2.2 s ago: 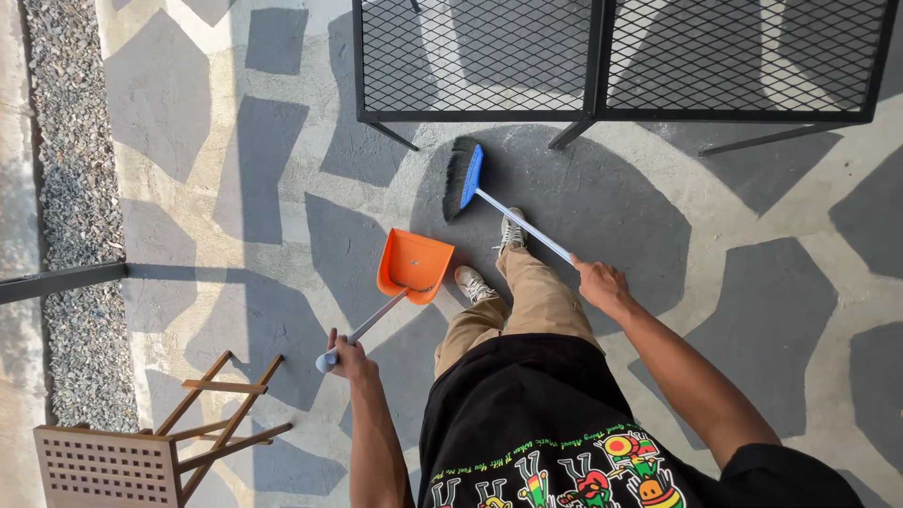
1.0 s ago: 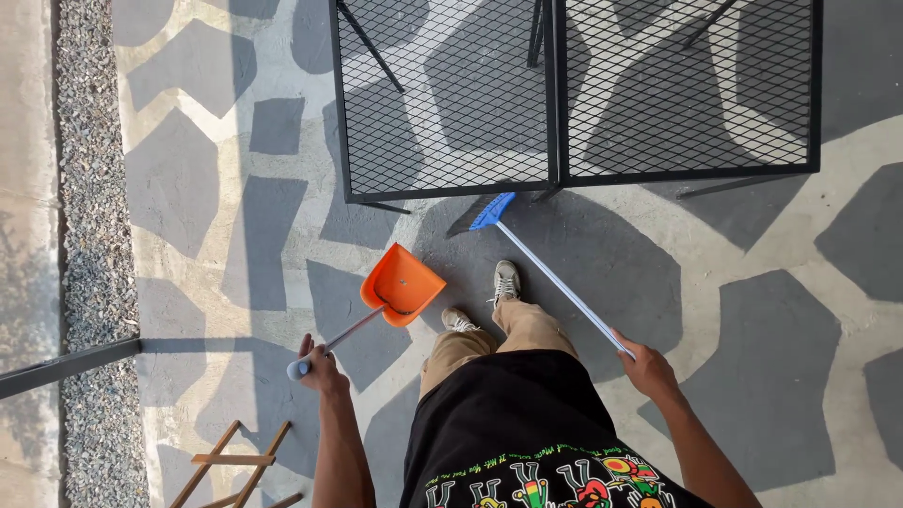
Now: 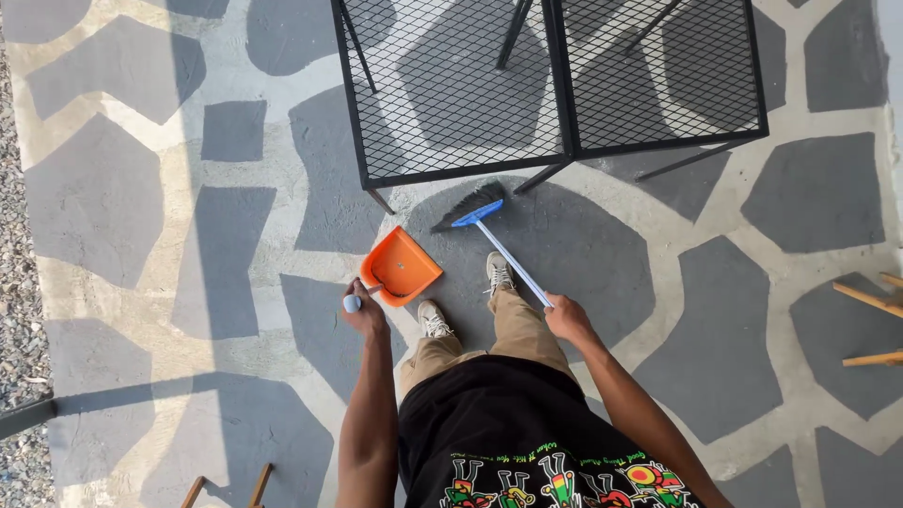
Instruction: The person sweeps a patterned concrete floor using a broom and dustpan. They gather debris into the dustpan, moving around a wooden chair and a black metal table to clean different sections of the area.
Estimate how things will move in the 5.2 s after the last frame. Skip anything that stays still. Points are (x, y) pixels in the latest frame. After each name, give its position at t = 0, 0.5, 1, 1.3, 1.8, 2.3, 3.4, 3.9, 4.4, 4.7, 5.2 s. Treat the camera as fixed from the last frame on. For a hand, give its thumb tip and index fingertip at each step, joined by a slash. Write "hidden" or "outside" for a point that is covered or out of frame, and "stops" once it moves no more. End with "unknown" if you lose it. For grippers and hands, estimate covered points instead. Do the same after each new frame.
blue broom with black bristles: (494, 240) (495, 212) (401, 292) (448, 267) (475, 271) (423, 269) (398, 260) (538, 238) (488, 247) (423, 250) (494, 263)
orange long-handled dustpan: (398, 270) (372, 282) (370, 275) (366, 279) (347, 294) (349, 285) (343, 270) (359, 256) (407, 230) (407, 225) (327, 231)
left hand: (355, 280)/(355, 279) (359, 288)/(365, 295) (355, 281)/(362, 289) (331, 293)/(338, 299) (336, 301)/(342, 299) (310, 290)/(320, 287) (321, 273)/(328, 267) (340, 277)/(347, 264) (354, 253)/(360, 245) (357, 247)/(362, 240) (215, 241)/(218, 227)
right hand: (548, 306)/(546, 293) (527, 273)/(530, 266) (503, 351)/(500, 337) (533, 349)/(531, 333) (518, 318)/(517, 314) (518, 326)/(517, 310) (503, 326)/(504, 314) (561, 311)/(565, 305) (535, 308)/(527, 309) (519, 314)/(509, 306) (532, 341)/(528, 326)

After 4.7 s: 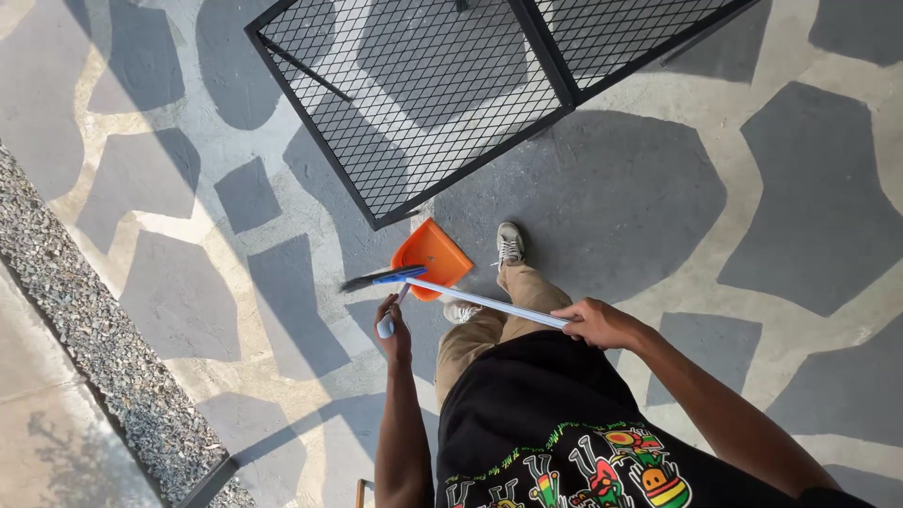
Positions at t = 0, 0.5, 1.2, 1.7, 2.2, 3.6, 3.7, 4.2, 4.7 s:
blue broom with black bristles: (451, 292) (526, 282) (511, 332) (505, 315) (372, 309) (238, 288) (196, 261) (237, 323) (240, 307)
orange long-handled dustpan: (429, 261) (360, 297) (228, 262) (274, 230) (237, 229) (167, 199) (166, 198) (157, 195) (161, 202)
left hand: (392, 305)/(394, 294) (273, 348)/(271, 332) (152, 310)/(153, 294) (160, 246)/(154, 230) (174, 214)/(184, 208) (137, 191)/(144, 186) (137, 190)/(144, 185) (137, 184)/(145, 179) (128, 193)/(141, 188)
right hand: (569, 326)/(557, 314) (590, 359)/(582, 337) (509, 379)/(511, 386) (477, 360)/(483, 367) (322, 348)/(334, 351) (216, 334)/(225, 332) (179, 334)/(204, 328) (194, 419)/(221, 412) (215, 360)/(220, 356)

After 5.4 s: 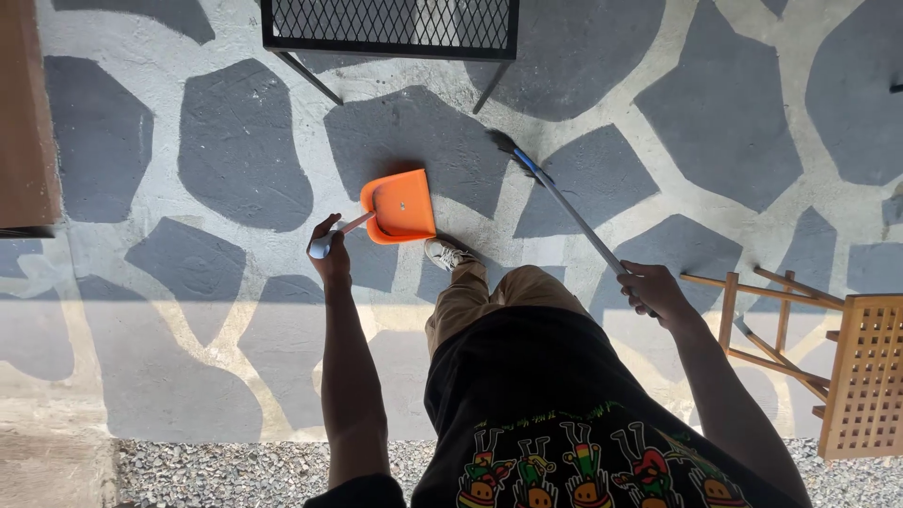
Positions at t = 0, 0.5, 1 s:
blue broom with black bristles: (564, 202) (498, 249) (511, 272)
orange long-handled dustpan: (395, 207) (391, 234) (383, 236)
left hand: (340, 233)/(338, 215) (343, 245)/(347, 225) (322, 245)/(330, 223)
right hand: (617, 276)/(617, 263) (560, 308)/(556, 295) (545, 364)/(549, 343)

